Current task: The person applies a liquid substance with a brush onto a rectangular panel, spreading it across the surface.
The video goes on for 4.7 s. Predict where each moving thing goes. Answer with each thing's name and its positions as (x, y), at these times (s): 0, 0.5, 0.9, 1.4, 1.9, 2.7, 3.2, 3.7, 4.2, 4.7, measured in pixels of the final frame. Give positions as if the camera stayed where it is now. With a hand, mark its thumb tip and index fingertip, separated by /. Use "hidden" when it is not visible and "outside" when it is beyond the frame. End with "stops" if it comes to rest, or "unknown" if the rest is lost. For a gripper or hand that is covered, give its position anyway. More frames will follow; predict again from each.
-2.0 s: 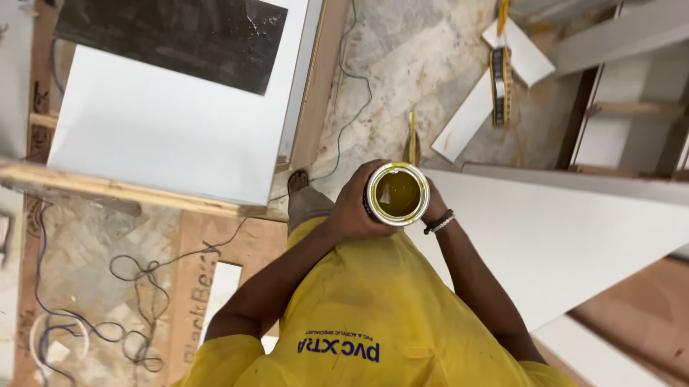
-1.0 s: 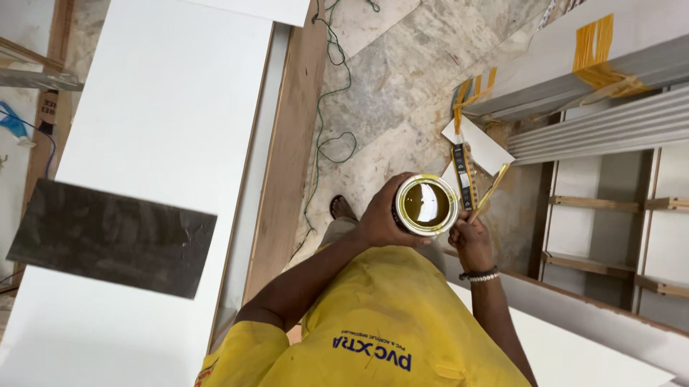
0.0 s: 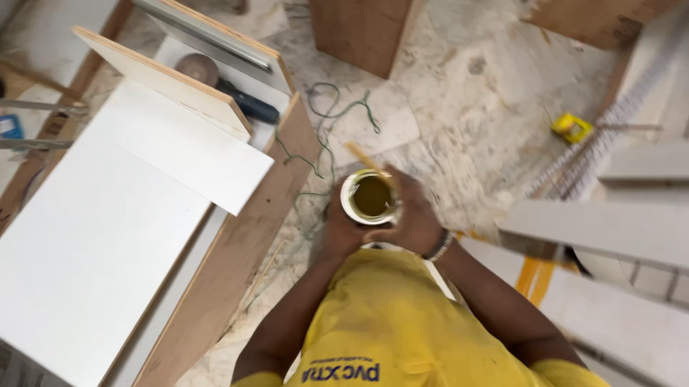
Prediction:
open tin can of adhesive: (370, 198) (414, 69) outside outside outside outside stops
yellow-handled brush: (368, 163) (453, 40) outside outside outside outside outside (174, 82) (120, 105) (126, 76)
large white plywood panel with upright ends: (91, 231) (91, 231) (91, 231) (91, 231) (91, 231) (91, 231) (91, 231) (91, 231) (91, 231) (91, 277)
left hand: (391, 223)/(358, 178) (429, 110)/(410, 55) (437, 4)/outside outside outside (410, 28)/(390, 27) (345, 112)/(333, 115) (272, 220)/(269, 223) (217, 244)/(222, 240) (169, 279)/(183, 269)
right hand: (366, 241)/(392, 166) (408, 106)/(454, 46) outside outside outside outside outside (203, 117)/(198, 120) (155, 127)/(157, 124) (163, 106)/(153, 94)

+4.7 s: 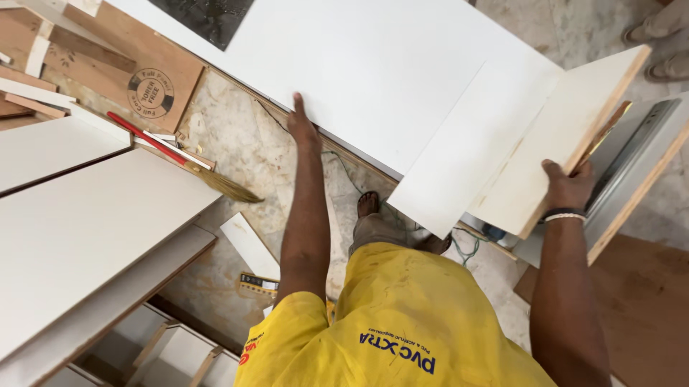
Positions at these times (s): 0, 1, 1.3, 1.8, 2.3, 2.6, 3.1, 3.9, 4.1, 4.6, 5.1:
yellow-handled brush: (604, 133) (667, 160) hidden hidden hidden hidden hidden (589, 256) (586, 259) outside outside
grey laminate sheet with white face: (474, 151) (474, 151) (474, 151) (474, 151) (474, 151) (474, 151) (600, 224) (604, 310) (569, 303) outside outside
large white plywood panel with upright ends: (350, 59) (369, 47) (371, 72) (395, 102) (445, 101) (458, 118) (601, 185) (601, 185) (601, 185) (601, 185) (469, 69)
left hand: (297, 93)/(306, 104) (283, 71)/(286, 73) (296, 95)/(296, 101) (328, 108)/(331, 111) (362, 119)/(366, 119) (359, 122)/(362, 125) (463, 238)/(460, 238) (450, 293)/(452, 327) (437, 296)/(451, 336) (524, 333)/(543, 306) (532, 232)/(555, 181)
right hand: (547, 160)/(564, 151) (598, 202)/(610, 201) (611, 240)/(621, 237) (623, 233)/(625, 229) outside outside outside (530, 267)/(525, 246) (514, 267)/(525, 267) outside outside

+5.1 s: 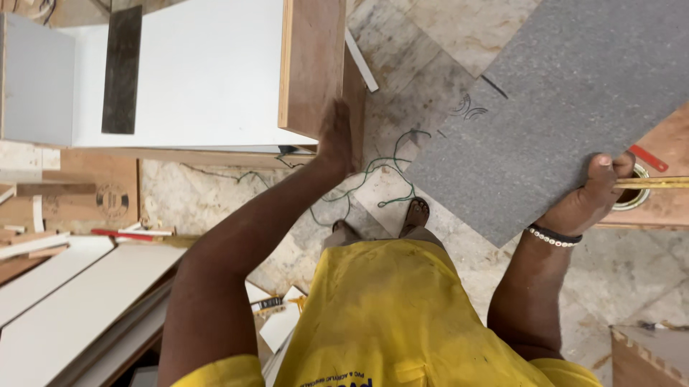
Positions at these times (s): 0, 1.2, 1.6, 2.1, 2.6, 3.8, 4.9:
yellow-handled brush: (652, 183) (647, 166) (568, 139) (677, 233) (649, 214) (641, 204) (639, 209)
grey laminate sheet with white face: (560, 113) (575, 56) (483, 95) (466, 130) (522, 129) (619, 173) (618, 176)
left hand: (359, 168)/(349, 116) (407, 51)/(393, 38) (417, 159)/(415, 147) (420, 176)/(417, 156) (460, 174)/(455, 146) (526, 196)/(522, 170) (523, 192)/(523, 165)
right hand: (603, 161)/(601, 163) (556, 161)/(557, 161) (508, 154)/(508, 155) (688, 273)/(680, 260) (682, 231)/(675, 227) (650, 233)/(631, 229) (644, 229)/(621, 224)

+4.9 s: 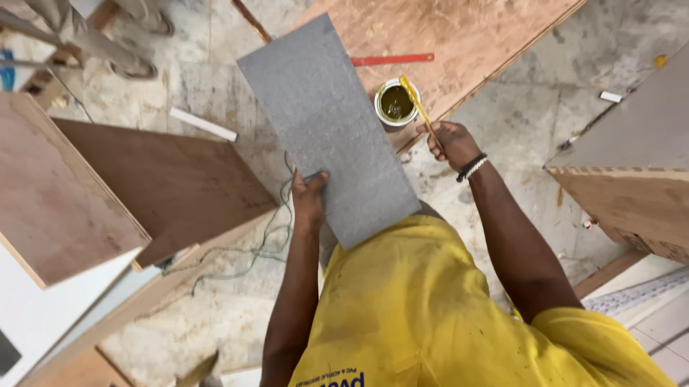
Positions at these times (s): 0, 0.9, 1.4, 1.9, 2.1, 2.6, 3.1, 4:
yellow-handled brush: (420, 110) (356, 100) (326, 86) (333, 79) (335, 101) (314, 115) (302, 91) (288, 61)
grey laminate sheet with white face: (328, 131) (334, 120) (303, 136) (308, 134) (304, 131) (286, 122) (293, 144) (301, 139)
left hand: (325, 172)/(313, 151) (338, 178)/(324, 162) (308, 168)/(284, 150) (311, 164)/(291, 145) (306, 163)/(295, 145) (296, 179)/(276, 167) (292, 191)/(282, 177) (295, 200)/(286, 179)
right hand: (434, 120)/(421, 128) (394, 118)/(389, 105) (368, 88)/(361, 95) (374, 77)/(374, 88) (369, 93)/(379, 107) (361, 108)/(354, 104) (354, 93)/(341, 87) (341, 64)/(332, 60)

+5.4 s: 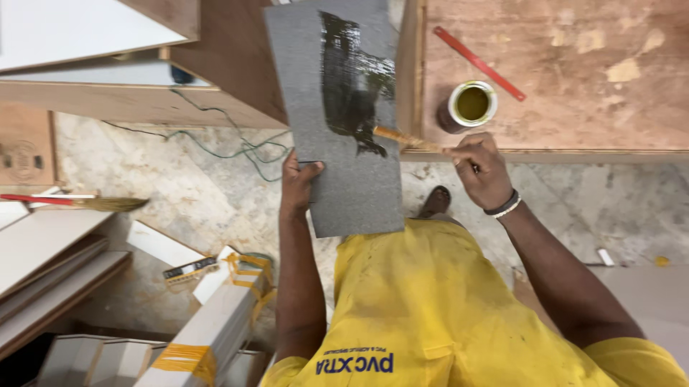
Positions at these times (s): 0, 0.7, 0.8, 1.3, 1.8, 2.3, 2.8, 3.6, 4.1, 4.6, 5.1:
yellow-handled brush: (409, 141) (493, 126) (485, 127) (485, 130) (478, 129) (485, 127) (490, 124) (425, 125) (431, 78) (468, 51) (434, 133)
grey laminate sheet with white face: (342, 113) (338, 100) (343, 97) (371, 104) (374, 109) (379, 109) (384, 109) (376, 113) (382, 112) (382, 110) (378, 150)
left hand: (318, 165)/(317, 144) (319, 144)/(310, 123) (321, 144)/(315, 124) (338, 138)/(340, 127) (340, 139)/(345, 131) (345, 139)/(350, 135) (352, 140)/(354, 135) (342, 140)/(344, 121) (345, 135)/(347, 117) (333, 119)/(340, 100) (340, 138)/(342, 139)
right hand: (461, 153)/(454, 146) (519, 123)/(517, 123) (506, 126)/(502, 126) (502, 157)/(498, 153) (496, 151)/(479, 154) (499, 146)/(478, 155) (504, 145)/(490, 146) (471, 139)/(464, 129) (471, 103)/(464, 92) (495, 76)/(481, 61) (495, 145)/(470, 133)

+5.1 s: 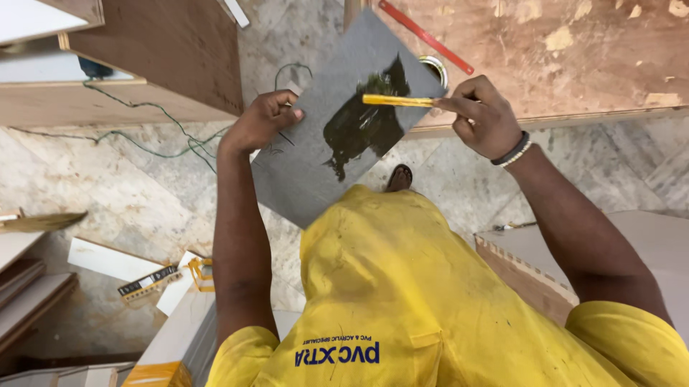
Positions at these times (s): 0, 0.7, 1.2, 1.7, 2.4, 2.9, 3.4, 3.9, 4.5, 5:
yellow-handled brush: (402, 101) (403, 108) (402, 77) (403, 77) (415, 60) (411, 55) (434, 61) (387, 119) (405, 86) (378, 114)
grey laminate sheet with white face: (344, 124) (340, 144) (340, 155) (335, 152) (334, 151) (335, 147) (331, 145) (338, 130) (337, 129) (336, 117)
left hand: (302, 112)/(304, 113) (307, 109)/(305, 122) (307, 117)/(311, 124) (303, 121)/(305, 129) (306, 120)/(305, 130) (307, 119)/(308, 125) (306, 117)/(307, 119) (301, 109)/(303, 106) (296, 112)/(301, 109) (288, 107)/(293, 104)
right hand: (464, 110)/(440, 99) (457, 108)/(436, 103) (451, 82)/(434, 77) (471, 79)/(450, 75) (473, 78)/(454, 72) (464, 81)/(444, 69) (475, 96)/(460, 79) (426, 144)/(422, 132) (434, 122)/(432, 110) (412, 137)/(411, 134)

